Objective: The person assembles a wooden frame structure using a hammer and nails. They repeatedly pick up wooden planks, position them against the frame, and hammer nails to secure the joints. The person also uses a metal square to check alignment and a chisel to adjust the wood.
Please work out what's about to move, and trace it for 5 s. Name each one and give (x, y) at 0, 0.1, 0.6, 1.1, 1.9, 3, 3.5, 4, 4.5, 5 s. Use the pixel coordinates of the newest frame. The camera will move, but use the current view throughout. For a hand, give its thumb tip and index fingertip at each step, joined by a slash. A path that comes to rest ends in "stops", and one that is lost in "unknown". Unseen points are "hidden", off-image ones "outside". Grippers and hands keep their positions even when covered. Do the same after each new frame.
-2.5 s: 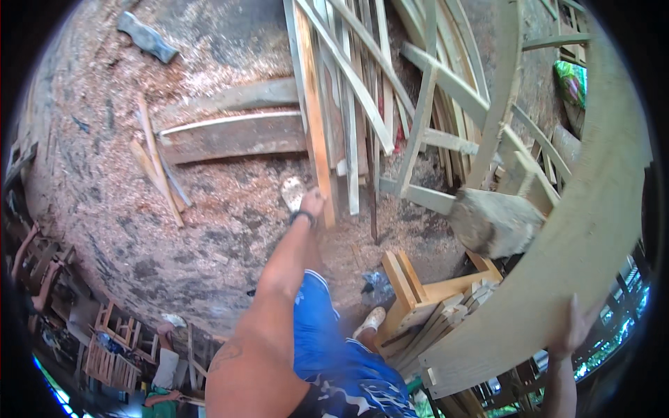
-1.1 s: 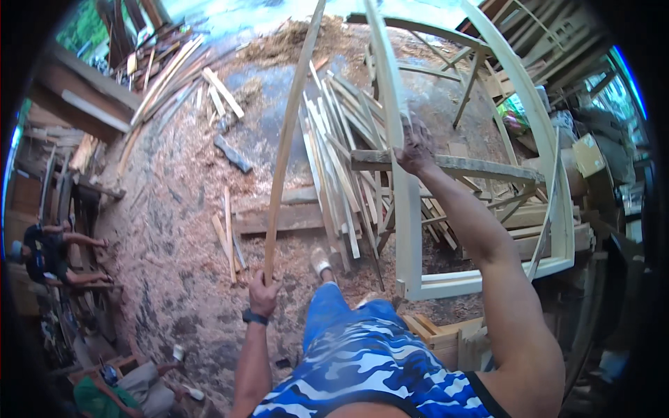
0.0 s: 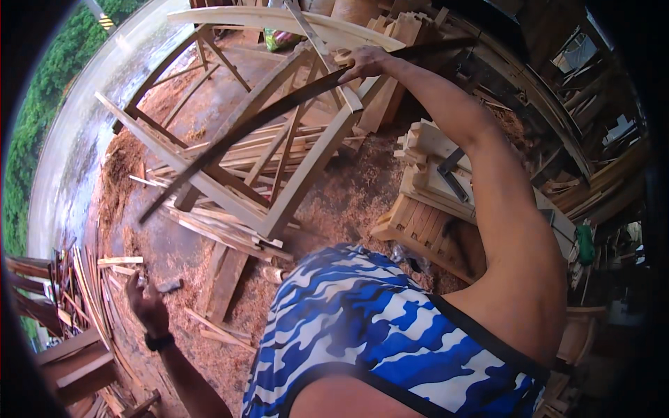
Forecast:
long dark wooden strip: (298, 96) (295, 97) (228, 113) (227, 133) (246, 136) (251, 124) (243, 126) (243, 125) (243, 128) (257, 122)
left hand: (154, 285)/(141, 272) (178, 274)/(168, 260) (257, 305)/(250, 300) (260, 315)/(254, 314) (250, 231)/(249, 225) (254, 128)/(256, 127) (252, 131)/(251, 129) (250, 132)/(249, 130) (245, 133)/(243, 132) (276, 127)/(268, 122)
right hand: (343, 82)/(356, 74) (348, 87)/(366, 81) (287, 125)/(297, 109) (235, 144)/(244, 128) (373, 139)/(373, 138) (353, 121)/(353, 123) (353, 120)/(363, 105) (353, 121)/(362, 105) (348, 123)/(358, 106) (352, 123)/(363, 103)

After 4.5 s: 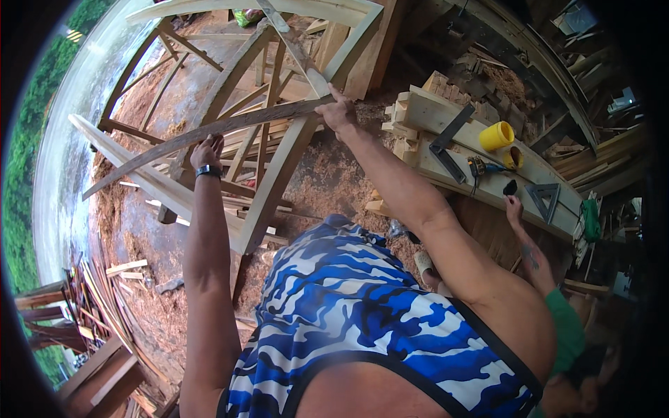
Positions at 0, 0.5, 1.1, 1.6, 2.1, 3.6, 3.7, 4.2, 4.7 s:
long dark wooden strip: (204, 133) (216, 125) (219, 127) (197, 133) (211, 130) (201, 135) stops
small black case: (510, 188) (510, 188) (510, 188) (510, 188) (510, 188) (506, 182) (507, 179) (490, 223) hidden
left hand: (209, 136)/(207, 135) (237, 126)/(227, 123) (295, 116)/(292, 99) (312, 119)/(300, 101) (313, 118)/(303, 86) (357, 270)/(349, 264) (367, 271)/(360, 265) (381, 262)/(370, 256) (355, 183)/(351, 174)
right hand: (316, 110)/(326, 86) (321, 107)/(332, 82) (308, 92)/(306, 79) (322, 97)/(324, 97) (327, 252)/(324, 249) (495, 179)/(505, 181) (496, 181)/(506, 179) (478, 222)/(474, 216) (442, 255)/(440, 250)

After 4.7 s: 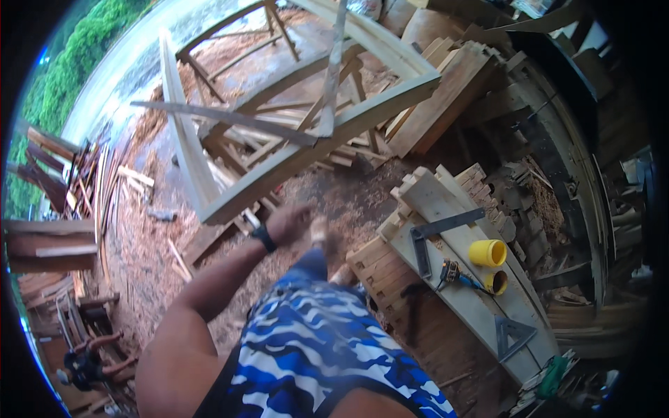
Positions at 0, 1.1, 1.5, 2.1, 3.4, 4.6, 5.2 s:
long dark wooden strip: (225, 117) (229, 123) (227, 125) (232, 129) (222, 130) (227, 122) hidden
left hand: (311, 222)/(313, 214) (296, 154)/(304, 135) (299, 155)/(305, 136) (298, 158)/(305, 141) (300, 160)/(305, 142) (305, 147)/(314, 110) unknown
right hand: (376, 331)/(378, 326) (378, 290)/(380, 288) (391, 248)/(392, 249) (332, 147)/(331, 155) (324, 155)/(323, 159) (350, 156)/(348, 162) (445, 291)/(445, 292)

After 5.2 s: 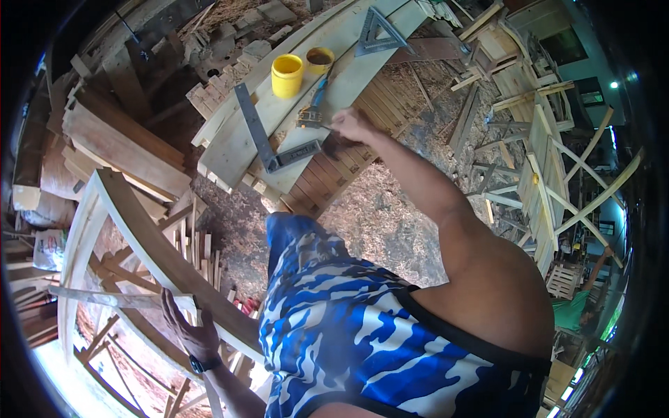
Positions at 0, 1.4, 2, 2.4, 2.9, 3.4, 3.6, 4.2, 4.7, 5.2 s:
long dark wooden strip: hidden hidden hidden hidden (214, 384) (214, 384) (214, 384) (214, 393) stops
claw hammer with wooden handle: (340, 155) hidden hidden (364, 133) (360, 155) (342, 217) (283, 262) (187, 364) (175, 360) (196, 338)
right hand: (334, 122)/(335, 122) (334, 60)/(333, 59) (334, 105)/(327, 98) (355, 157)/(355, 152) (356, 162)/(354, 152) (362, 216)/(366, 212) (322, 244)/(317, 233) (243, 321)/(246, 304) (237, 321)/(244, 304) (254, 304)/(255, 291)

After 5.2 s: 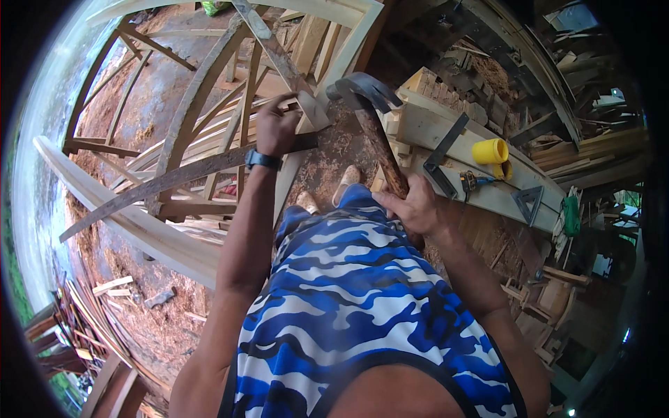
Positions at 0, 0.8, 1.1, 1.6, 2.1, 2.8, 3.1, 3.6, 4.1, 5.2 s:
claw hammer with wooden handle: (376, 136) (358, 131) (505, 119) (474, 125) (397, 121) (386, 94) (376, 131) (396, 185) (356, 178) (353, 152)
left hand: (292, 109)/(290, 96) (300, 68)/(278, 68) (302, 65)/(280, 71) (303, 65)/(285, 72) (305, 67)/(284, 72) (301, 67)/(280, 72) (304, 62)/(281, 70) (262, 97)/(266, 94) (290, 135)/(293, 121) (301, 142)/(304, 134)
right hand: (379, 192)/(386, 189) (370, 161)/(383, 164) (385, 149)/(397, 157) (381, 150)/(393, 158) (379, 162)/(389, 168) (372, 146)/(388, 155) (381, 159)/(396, 168) (392, 217)/(403, 222) (363, 213)/(378, 212) (357, 197)/(371, 192)

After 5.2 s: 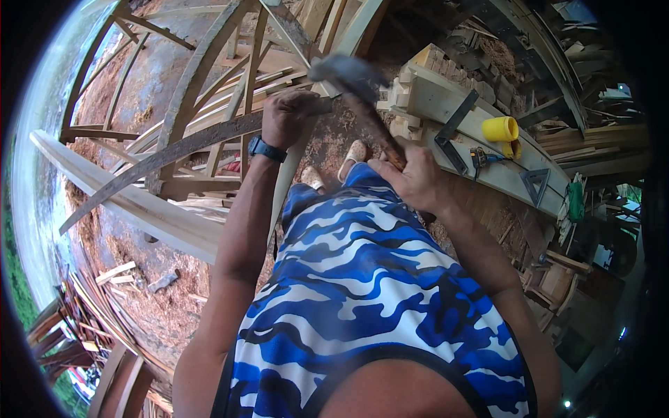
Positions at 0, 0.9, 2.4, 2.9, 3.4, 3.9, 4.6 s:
long dark wooden strip: (188, 145) (178, 150) (181, 150) (179, 151) (181, 152) (182, 152) (206, 140)
claw hammer with wooden handle: (371, 117) (389, 134) (399, 97) (387, 97) (381, 98) (376, 111) (417, 114)
left hand: (313, 109)/(316, 101) (296, 106)/(295, 99) (281, 95)/(280, 96) (281, 94)/(279, 97) (280, 92)/(279, 97) (282, 92)/(279, 97) (275, 101)/(274, 101)
right hand: (375, 163)/(389, 159) (390, 177)/(399, 177) (402, 147)/(413, 150) (391, 142)/(405, 144) (383, 144)/(395, 145) (380, 144)/(395, 154) (413, 143)/(423, 146)

